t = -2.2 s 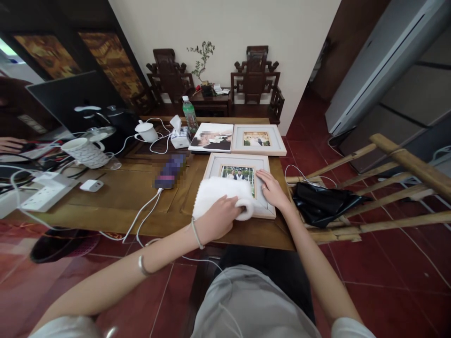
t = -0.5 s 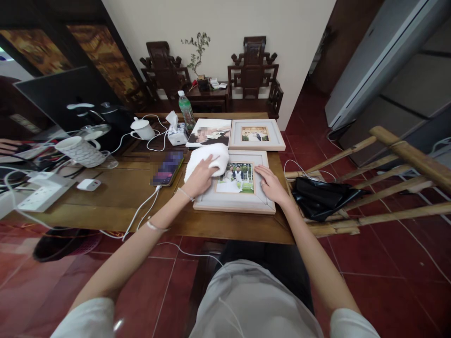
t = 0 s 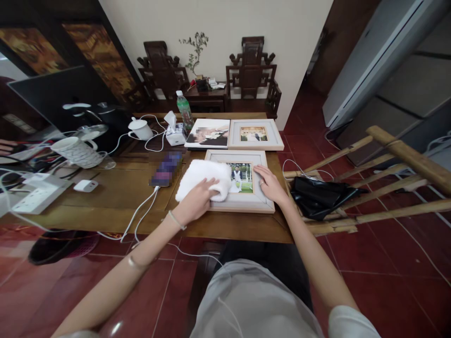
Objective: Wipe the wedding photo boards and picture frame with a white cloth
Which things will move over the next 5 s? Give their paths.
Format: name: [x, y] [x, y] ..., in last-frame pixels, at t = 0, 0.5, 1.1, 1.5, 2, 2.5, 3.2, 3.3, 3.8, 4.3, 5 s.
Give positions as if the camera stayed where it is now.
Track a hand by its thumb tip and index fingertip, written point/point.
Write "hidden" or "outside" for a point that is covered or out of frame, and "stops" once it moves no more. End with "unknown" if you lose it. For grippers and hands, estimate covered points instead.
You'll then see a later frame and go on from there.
folded white cloth: [204, 180] [212, 176] [218, 186] [222, 182] [230, 162] [233, 188] [236, 184] [234, 191] [235, 152] [229, 152] [207, 191]
left hand: [203, 198]/[218, 195] [217, 192]/[229, 185] [222, 203]/[236, 201] [227, 201]/[239, 197] [237, 175]/[247, 171] [243, 204]/[251, 201] [246, 200]/[254, 201] [244, 205]/[249, 207] [238, 162]/[249, 160] [233, 161]/[242, 162] [215, 206]/[225, 207]

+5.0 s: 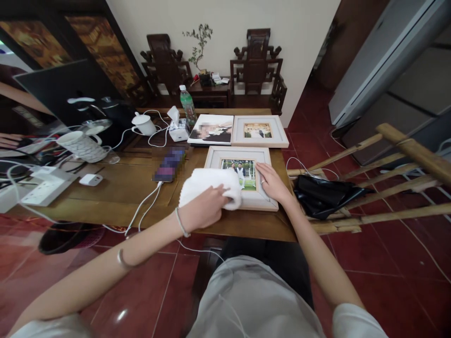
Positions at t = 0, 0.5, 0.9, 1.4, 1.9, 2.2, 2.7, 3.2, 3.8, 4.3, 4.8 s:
folded white cloth: [210, 188] [213, 155] [209, 188] [215, 148] [210, 187] [212, 169] [216, 158] [215, 175] [215, 168] [216, 174] [214, 158]
left hand: [218, 203]/[228, 203] [219, 171]/[229, 168] [213, 203]/[226, 203] [215, 162]/[224, 163] [205, 207]/[223, 202] [211, 187]/[225, 180] [217, 174]/[228, 168] [218, 192]/[231, 184] [219, 184]/[231, 178] [219, 192]/[232, 184] [219, 173]/[228, 167]

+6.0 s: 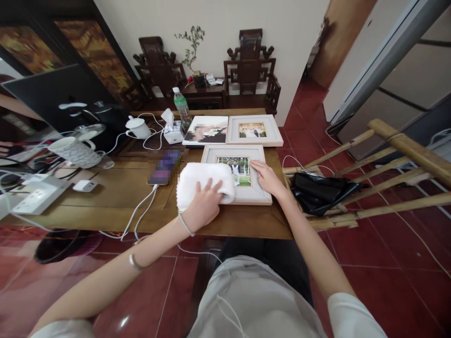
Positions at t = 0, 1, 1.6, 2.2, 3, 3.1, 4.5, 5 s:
folded white cloth: [205, 184] [207, 168] [213, 153] [218, 184] [227, 168] [229, 180] [235, 145] [225, 148]
left hand: [211, 201]/[221, 199] [212, 184]/[222, 179] [221, 168]/[230, 160] [226, 198]/[238, 197] [237, 185]/[245, 181] [237, 197]/[246, 194] [239, 157]/[249, 154] [229, 159]/[236, 160]

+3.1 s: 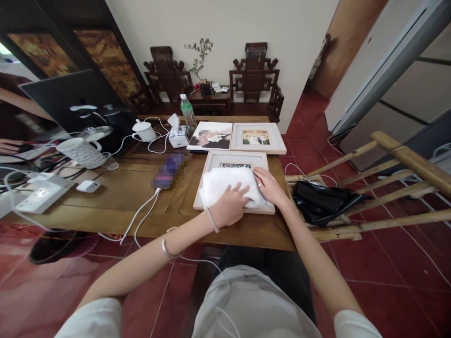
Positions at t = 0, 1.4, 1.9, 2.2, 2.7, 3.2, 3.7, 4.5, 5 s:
folded white cloth: [232, 187] [239, 152] [229, 154] [204, 153] [205, 184] [210, 161] [204, 192] [214, 196] [223, 196]
left hand: [239, 204]/[249, 201] [243, 164]/[253, 162] [232, 165]/[240, 167] [208, 163]/[215, 165] [200, 203]/[218, 198] [211, 174]/[223, 171] [197, 216]/[216, 209] [217, 220]/[234, 212] [228, 215]/[239, 213]

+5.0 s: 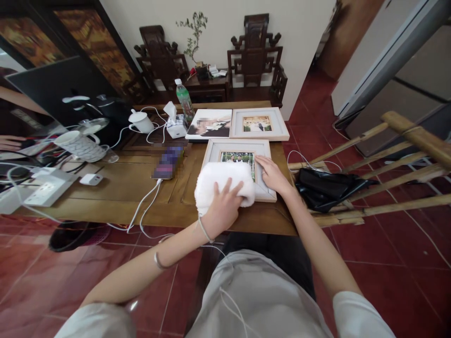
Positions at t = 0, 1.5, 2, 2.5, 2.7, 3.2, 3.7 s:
folded white cloth: [224, 185] [219, 145] [214, 178] [221, 149] [229, 148] [228, 177] [230, 154]
left hand: [230, 203]/[241, 201] [217, 158]/[230, 152] [217, 191]/[231, 188] [227, 163]/[239, 156] [231, 162]/[245, 157] [235, 192]/[246, 192] [238, 169]/[250, 166]

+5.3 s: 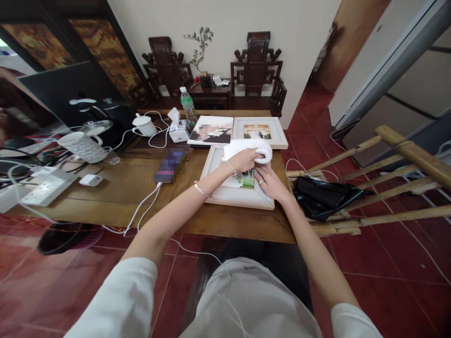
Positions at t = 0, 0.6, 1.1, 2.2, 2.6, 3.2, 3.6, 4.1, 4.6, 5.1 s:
folded white cloth: [247, 152] [224, 149] [204, 169] [204, 159] [203, 190] [208, 151] [208, 174] [220, 190] [223, 196] [205, 158]
left hand: [249, 160]/[261, 161] [229, 160]/[235, 162] [210, 174]/[221, 178] [207, 170]/[216, 171] [201, 205]/[219, 203] [211, 163]/[219, 163] [193, 192]/[206, 189] [220, 216]/[234, 210] [227, 217]/[236, 217] [203, 176]/[214, 170]
right hand: [256, 175]/[250, 167] [263, 181]/[251, 166] stops

